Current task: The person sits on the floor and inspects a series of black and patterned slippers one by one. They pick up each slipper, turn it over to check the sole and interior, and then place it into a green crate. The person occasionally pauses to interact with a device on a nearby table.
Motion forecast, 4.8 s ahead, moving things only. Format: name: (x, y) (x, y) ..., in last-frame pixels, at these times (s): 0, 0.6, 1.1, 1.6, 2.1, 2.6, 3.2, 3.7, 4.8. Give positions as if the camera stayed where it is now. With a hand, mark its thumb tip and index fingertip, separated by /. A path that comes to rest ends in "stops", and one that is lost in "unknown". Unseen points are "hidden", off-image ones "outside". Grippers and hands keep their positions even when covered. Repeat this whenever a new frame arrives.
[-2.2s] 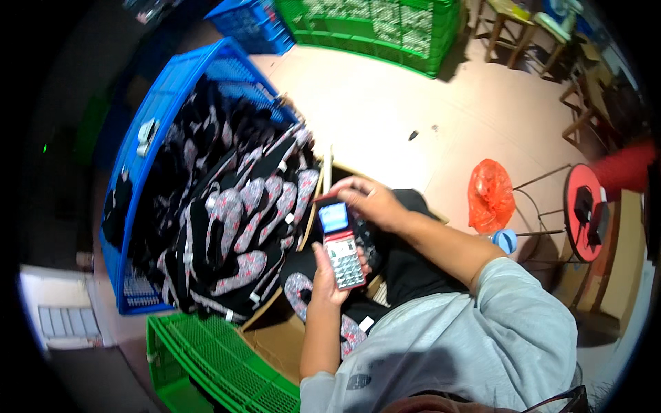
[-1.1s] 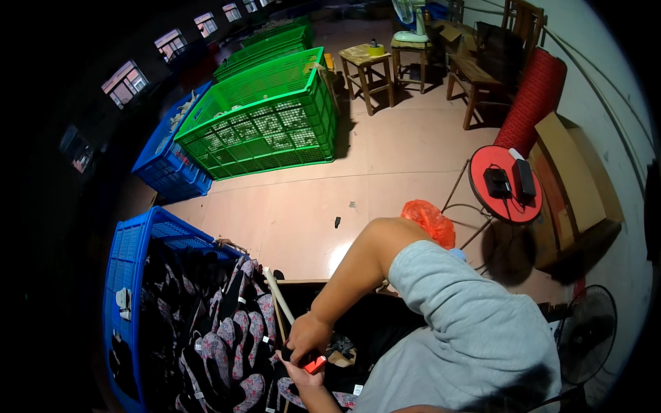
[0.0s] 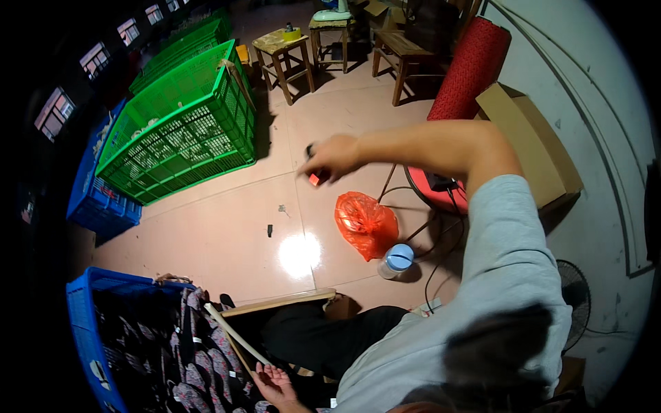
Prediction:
red flip phone: (318, 177) (425, 134) (430, 127) (428, 140) (429, 141) (430, 141) hidden hidden hidden
small black thread snips: (310, 152) (423, 115) (427, 109) (426, 120) (427, 121) (428, 121) (312, 120) (248, 373) (267, 401)
left hand: (252, 373)/(259, 364) (254, 367)/(261, 360) (256, 365)/(261, 358) (256, 365)/(261, 357) (257, 364)/(261, 357) (257, 365)/(260, 358) (264, 365)/(260, 356) outside outside
right hand: (334, 185)/(302, 177) (436, 142)/(412, 127) (440, 135)/(419, 117) (439, 149)/(416, 133) (441, 149)/(418, 133) (444, 150)/(418, 131) (306, 123)/(297, 119) (246, 378)/(240, 378) (269, 412)/(268, 412)

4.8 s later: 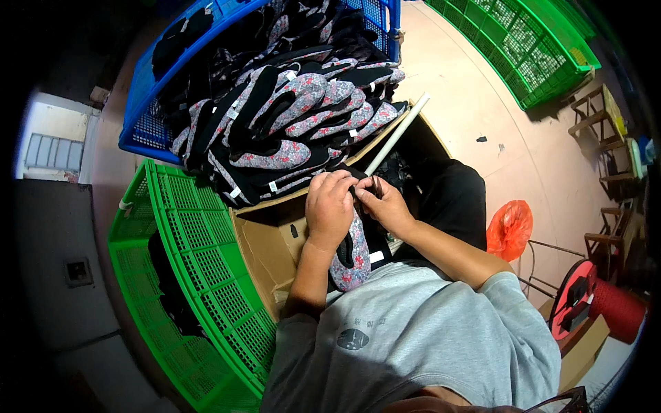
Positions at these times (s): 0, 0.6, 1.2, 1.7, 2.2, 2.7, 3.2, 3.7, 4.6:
small black thread snips: (376, 187) (377, 191) (366, 198) (365, 197) (369, 195) (378, 190) (374, 182) (381, 181) (385, 210)
black and floral slipper: (351, 235) (353, 231) (353, 231) (353, 231) (353, 230) (358, 231) (359, 229) (365, 227) (374, 250)
left hand: (346, 193)/(353, 180) (346, 190)/(346, 181) (347, 190)/(348, 181) (348, 190)/(348, 182) (348, 190)/(349, 181) (351, 193)/(346, 166) (346, 199)/(334, 168) (352, 205)/(356, 182) (365, 240)/(386, 230)
right hand: (359, 193)/(356, 190) (371, 193)/(370, 190) (363, 206)/(365, 192) (362, 202)/(361, 191) (365, 196)/(362, 191) (361, 197)/(370, 176) (370, 193)/(369, 168) (384, 193)/(376, 180) (376, 230)/(370, 225)

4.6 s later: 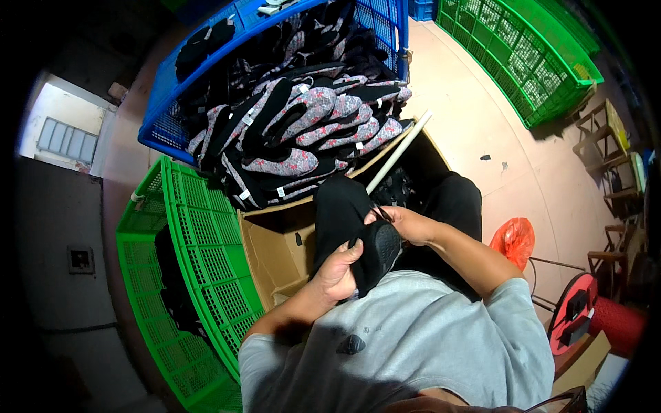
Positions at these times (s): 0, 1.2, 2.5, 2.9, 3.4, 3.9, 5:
small black thread snips: (382, 214) (389, 228) (391, 223) (393, 222) (395, 223) (395, 223) (398, 217)
black and floral slipper: (372, 255) (352, 240) (356, 242) (358, 241) (357, 241) (357, 244) (375, 236)
left hand: (361, 239)/(382, 233) (366, 225)/(354, 201) (336, 222)/(332, 218) (341, 247)/(339, 234) (327, 232)/(323, 234) (290, 240)/(286, 234) (359, 224)/(360, 226)
right hand: (373, 232)/(368, 228) (373, 239)/(378, 225) (374, 233)/(378, 222) (377, 234)/(378, 222) (378, 235)/(379, 222) (379, 235)/(382, 223) (389, 222)/(383, 217)

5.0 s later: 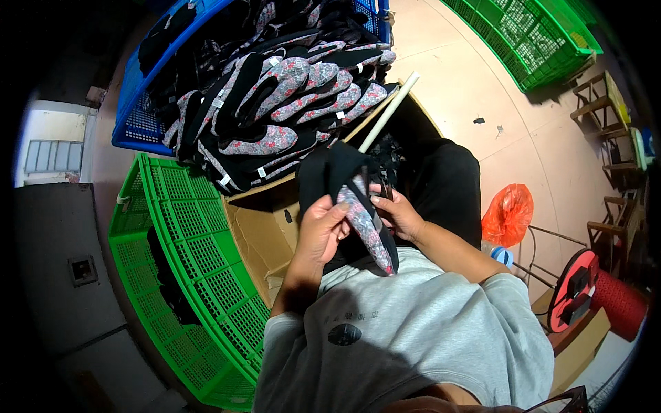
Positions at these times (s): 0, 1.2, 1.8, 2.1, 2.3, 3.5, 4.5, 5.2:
small black thread snips: (386, 191) (383, 204) (383, 204) (389, 194) (413, 180) (366, 198) (369, 248) (385, 222)
black and floral slipper: (362, 215) (343, 212) (347, 231) (347, 229) (352, 227) (352, 228) (351, 222) (320, 220)
left hand: (342, 205)/(343, 206) (351, 214)/(347, 208) (349, 188)/(354, 189) (325, 176)/(330, 179) (322, 176)/(329, 178) (334, 170)/(337, 172) (362, 171)/(363, 164) (317, 187)/(314, 171)
right hand: (377, 197)/(370, 192) (367, 215)/(361, 202) (373, 213)/(361, 199) (380, 205)/(366, 190) (400, 186)/(386, 175) (370, 205)/(379, 196) (374, 255)/(371, 246) (378, 228)/(376, 231)

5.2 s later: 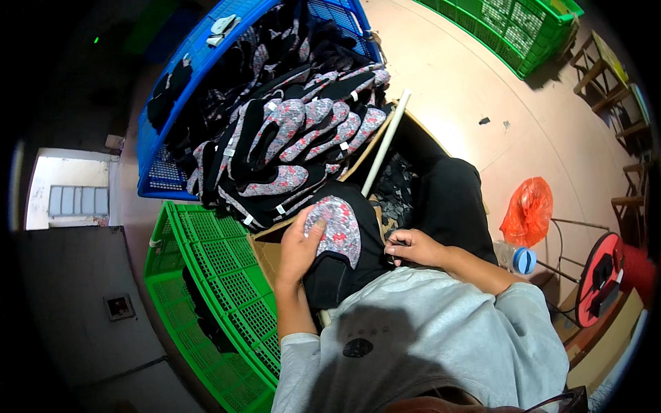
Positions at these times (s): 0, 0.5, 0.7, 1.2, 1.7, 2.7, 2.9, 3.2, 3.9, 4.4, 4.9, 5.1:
small black thread snips: (395, 244) (386, 229) (376, 224) (366, 221) (367, 213) (357, 226) (357, 225) (360, 221) (387, 186) (431, 143) (418, 209) (399, 242)
black and floral slipper: (332, 251) (336, 250) (334, 252) (340, 250) (331, 250) (339, 250) (340, 250) (341, 249) (346, 244) (375, 199) (386, 203) (375, 229)
left hand: (324, 221)/(320, 206) (319, 213)/(338, 206) (318, 215)/(339, 208) (321, 210)/(338, 207) (325, 215)/(341, 206) (341, 216)/(353, 209) (341, 215)/(353, 208) (344, 214)/(354, 209) (340, 199)/(351, 197) (346, 194)/(344, 186) (370, 206)/(379, 202) (355, 229)/(364, 227)
right hand: (388, 251)/(388, 253) (386, 235)/(387, 237) (374, 234)/(374, 234) (354, 229)/(355, 227) (367, 213)/(366, 208) (357, 233)/(358, 218) (357, 232)/(358, 219) (360, 226)/(359, 220) (376, 194)/(373, 191) (411, 160)/(411, 146) (401, 221)/(399, 193) (387, 251)/(375, 228)

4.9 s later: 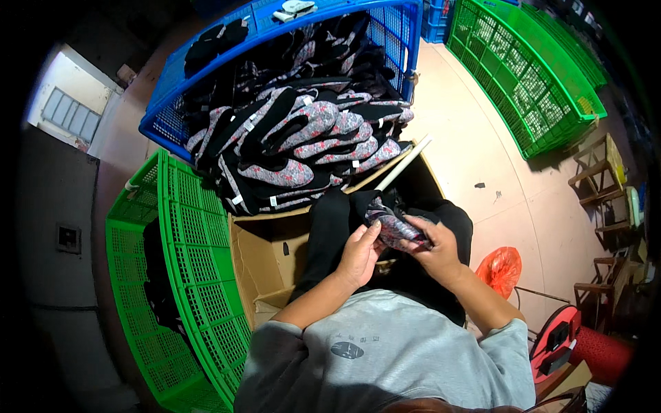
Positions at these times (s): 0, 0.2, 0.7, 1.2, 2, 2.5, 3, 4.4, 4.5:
small black thread snips: (421, 237) (395, 263) (363, 257) (349, 245) (349, 203) (350, 190) (348, 190) (370, 206) (367, 205)
black and floral slipper: (393, 225) (374, 245) (348, 256) (339, 248) (338, 232) (333, 220) (331, 220) (338, 219) (338, 219)
left hand: (376, 223)/(383, 222) (354, 241)/(361, 241) (331, 250)/(329, 250) (322, 247)/(317, 254) (333, 252)/(322, 239) (332, 241)/(316, 229) (328, 241)/(320, 238) (343, 237)/(336, 222) (342, 236)/(336, 221)
right hand: (403, 244)/(409, 219) (379, 268)/(379, 243) (351, 269)/(347, 250) (339, 254)/(343, 246) (332, 218)/(332, 221) (331, 202)/(332, 208) (330, 201)/(333, 202) (362, 219)/(368, 201) (364, 218)/(369, 206)

